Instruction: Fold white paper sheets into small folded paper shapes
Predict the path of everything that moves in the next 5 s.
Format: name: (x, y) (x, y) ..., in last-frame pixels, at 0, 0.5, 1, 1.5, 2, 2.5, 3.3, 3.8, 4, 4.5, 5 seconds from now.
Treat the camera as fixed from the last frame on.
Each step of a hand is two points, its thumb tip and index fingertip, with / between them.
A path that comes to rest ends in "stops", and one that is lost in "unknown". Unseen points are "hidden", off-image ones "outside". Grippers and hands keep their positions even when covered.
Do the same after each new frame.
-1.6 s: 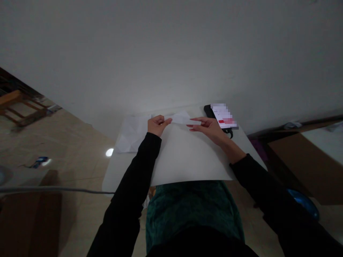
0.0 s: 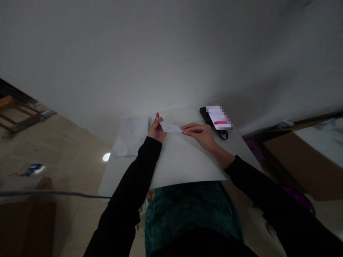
folded white paper: (170, 126) (172, 123) (172, 120) (173, 119) (174, 120) (173, 120) (174, 135) (182, 131) (185, 131) stops
left hand: (158, 115)/(159, 113) (180, 126)/(173, 119) (182, 128)/(180, 126) (183, 129)/(183, 126) (183, 130)/(184, 127) (187, 130)/(184, 127) (165, 129)/(167, 119) (169, 136)/(169, 130) (172, 139)/(173, 133) (175, 135)/(174, 132) (177, 130)/(175, 129)
right hand: (183, 133)/(184, 132) (185, 134)/(181, 134) (183, 133)/(183, 132) (184, 130)/(186, 130) (185, 129)/(187, 130) (185, 129)/(189, 126) (184, 133)/(185, 135) (191, 122)/(190, 122) (192, 120)/(191, 122) stops

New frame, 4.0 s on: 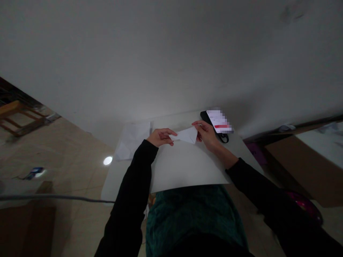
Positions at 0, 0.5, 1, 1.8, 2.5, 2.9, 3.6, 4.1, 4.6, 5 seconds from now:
folded white paper: (187, 135) (188, 134) (189, 133) (190, 134) (188, 134) (181, 133) (174, 139) (173, 139) (177, 135) (177, 137)
left hand: (174, 142)/(175, 137) (177, 138)/(176, 136) (179, 134)/(177, 133) (179, 133)/(177, 134) (180, 134)/(175, 130) (174, 127)/(169, 131) (165, 124)/(169, 126) (164, 124)/(168, 125) (170, 124)/(173, 129) (172, 126)/(172, 131)
right hand: (194, 124)/(193, 126) (195, 124)/(194, 125) (195, 123)/(194, 126) (196, 124)/(195, 126) (197, 125)/(194, 125) (190, 130)/(190, 128) (180, 141)/(183, 143) (179, 141)/(186, 150) (182, 138)/(185, 145) (180, 141)/(186, 148)

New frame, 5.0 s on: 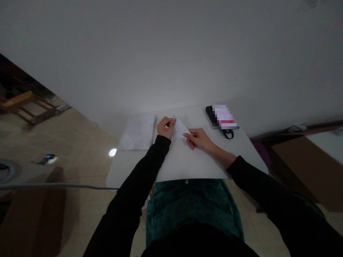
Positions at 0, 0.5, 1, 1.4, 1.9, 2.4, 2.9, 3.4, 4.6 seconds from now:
folded white paper: (180, 130) (184, 123) (183, 125) (184, 126) (185, 128) (185, 127) (185, 129) (185, 126) (190, 129)
left hand: (176, 119)/(175, 124) (186, 124)/(177, 123) (188, 125)/(180, 127) (187, 126)/(180, 125) (188, 127)/(180, 125) (188, 128)/(182, 126) (187, 128)/(180, 124) (190, 132)/(181, 122) (189, 127)/(192, 117)
right hand: (183, 134)/(188, 142) (187, 130)/(190, 138) (187, 133)/(186, 128) (187, 130)/(184, 130) (188, 129)/(186, 130) (186, 130)/(186, 130) (187, 130)/(186, 132) (188, 133)/(187, 128) (193, 126)/(190, 118)

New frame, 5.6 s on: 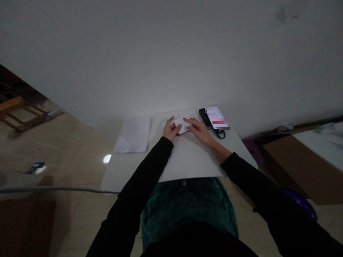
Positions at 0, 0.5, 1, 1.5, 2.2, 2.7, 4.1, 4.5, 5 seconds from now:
folded white paper: (182, 125) (182, 126) (181, 131) (183, 137) (186, 133) (184, 136) (182, 126) (187, 132) (188, 133)
left hand: (183, 124)/(174, 118) (178, 121)/(175, 122) (175, 120)/(176, 124) (183, 124)/(180, 130) (187, 127)/(186, 128) (189, 132)/(187, 134) (178, 120)/(178, 128) (183, 124)/(185, 128) (186, 125)/(185, 130)
right hand: (186, 127)/(183, 120) (187, 126)/(185, 125) (182, 132)/(185, 129) (184, 129)/(183, 131) (190, 124)/(188, 125) (186, 127)/(187, 127) (188, 125)/(192, 135) (189, 124)/(187, 126) (191, 123)/(190, 124)

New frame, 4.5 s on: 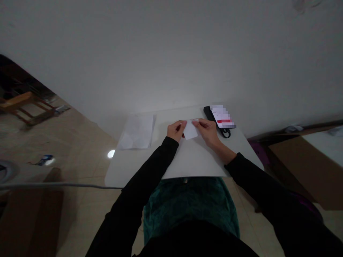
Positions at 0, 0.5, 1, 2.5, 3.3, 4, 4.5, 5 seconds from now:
folded white paper: (190, 130) (192, 131) (186, 125) (178, 165) stops
left hand: (187, 122)/(189, 126) (189, 123)/(188, 128) (189, 122)/(185, 123) (175, 178)/(176, 167) (171, 162)/(171, 158) (172, 161)/(171, 158) (169, 163)/(178, 162) (170, 162)/(179, 161)
right hand: (193, 121)/(191, 124) (195, 121)/(194, 122) (191, 122)/(192, 132) (185, 175)/(180, 163) (184, 160)/(183, 162) (183, 156)/(186, 160) (183, 157)/(186, 156) (181, 165)/(179, 163)

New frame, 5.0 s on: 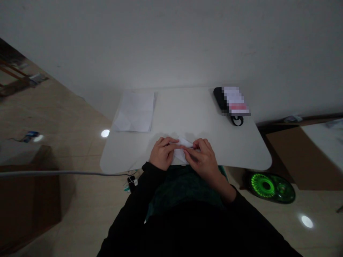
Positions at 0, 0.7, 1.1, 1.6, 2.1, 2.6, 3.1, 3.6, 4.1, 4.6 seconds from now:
left hand: (173, 147)/(182, 147) (178, 145)/(182, 145) (176, 151)/(183, 150) (170, 158)/(178, 153) (163, 159)/(173, 157) (165, 165)/(176, 158) (179, 151)/(171, 138) (172, 153)/(176, 150) (171, 165)/(177, 160) (169, 156)/(165, 148)
right hand: (186, 151)/(183, 149) (194, 147)/(194, 149) (191, 151)/(190, 144) (183, 155)/(180, 149) (179, 157)/(179, 148) (177, 165)/(175, 157) (185, 155)/(183, 158) (186, 161)/(181, 153) (183, 165)/(181, 158) (182, 153)/(184, 154)

